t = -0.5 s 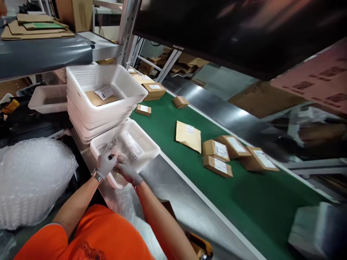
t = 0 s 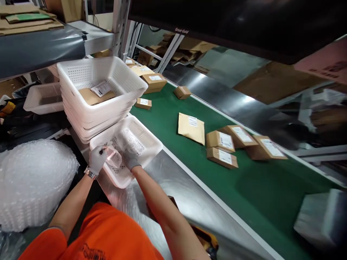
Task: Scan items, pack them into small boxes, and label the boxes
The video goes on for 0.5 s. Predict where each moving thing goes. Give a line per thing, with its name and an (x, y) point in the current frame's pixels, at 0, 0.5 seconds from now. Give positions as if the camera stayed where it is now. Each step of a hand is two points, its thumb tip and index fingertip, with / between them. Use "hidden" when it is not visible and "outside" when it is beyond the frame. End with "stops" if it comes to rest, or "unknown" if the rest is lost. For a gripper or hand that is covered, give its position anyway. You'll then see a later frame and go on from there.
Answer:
clear bubble-wrap pouch: (112, 157) (119, 163)
left hand: (106, 149)/(107, 149) (115, 153)/(117, 154)
right hand: (119, 154)/(120, 157) (141, 161)/(137, 160)

